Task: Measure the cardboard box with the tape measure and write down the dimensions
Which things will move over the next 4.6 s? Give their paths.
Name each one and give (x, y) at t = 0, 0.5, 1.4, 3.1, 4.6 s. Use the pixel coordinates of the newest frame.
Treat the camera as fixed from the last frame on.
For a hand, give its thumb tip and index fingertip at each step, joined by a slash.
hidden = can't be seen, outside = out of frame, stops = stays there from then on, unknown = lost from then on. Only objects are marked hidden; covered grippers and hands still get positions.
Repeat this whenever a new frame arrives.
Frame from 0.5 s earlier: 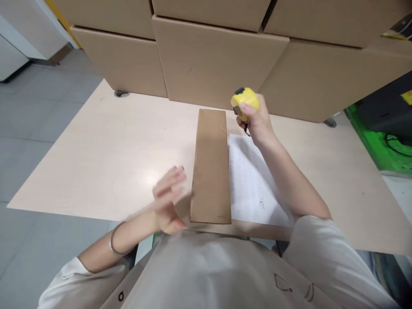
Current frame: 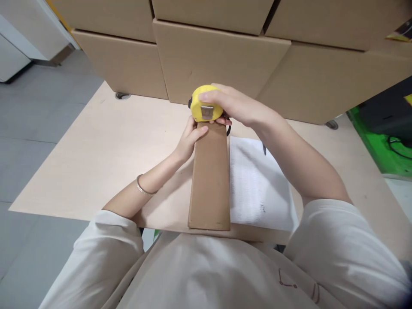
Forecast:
yellow tape measure: (205, 103) (246, 109) (232, 103) (208, 128) (247, 134)
left hand: (209, 124)/(210, 123) (206, 130)/(208, 108) (205, 129)/(203, 101) (191, 148)/(183, 131) (196, 148)/(194, 127)
right hand: (189, 100)/(201, 108) (235, 103)/(238, 109) (218, 101)/(231, 103) (195, 116)/(207, 126) (242, 128)/(249, 133)

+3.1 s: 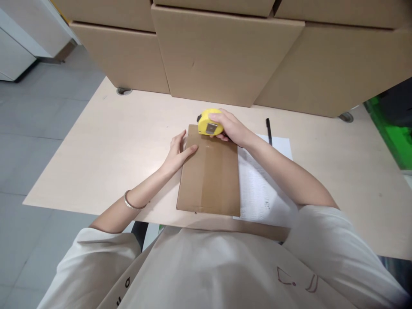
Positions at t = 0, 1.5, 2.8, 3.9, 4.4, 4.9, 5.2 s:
small brown cardboard box: (210, 172) (211, 174) (211, 170) (214, 161) stops
yellow tape measure: (210, 123) (252, 128) (233, 109) (218, 133) (174, 132) (267, 138) (273, 143)
left hand: (194, 144)/(186, 127) (198, 144)/(196, 122) (190, 218)/(174, 175) (185, 155)/(180, 131) (186, 155)/(178, 127) (185, 156)/(173, 125) (184, 155)/(171, 125)
right hand: (197, 110)/(210, 121) (247, 122)/(254, 127) (229, 96)/(228, 110) (206, 131)/(221, 130) (156, 131)/(181, 130) (262, 136)/(264, 138) (271, 141)/(274, 141)

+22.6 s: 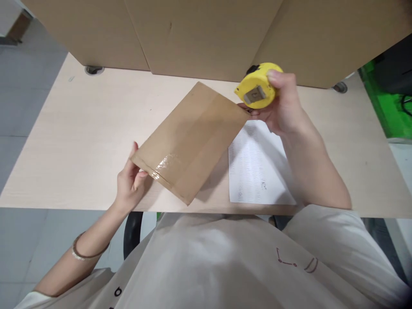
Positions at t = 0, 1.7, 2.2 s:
small brown cardboard box: (192, 142) (206, 154) (205, 153)
yellow tape measure: (259, 86) (181, 119) (272, 126)
left hand: (145, 169)/(145, 150) (170, 145)/(156, 110) (170, 147)/(160, 114)
right hand: (253, 75)/(245, 88) (156, 112)/(192, 126) (267, 119)/(271, 128)

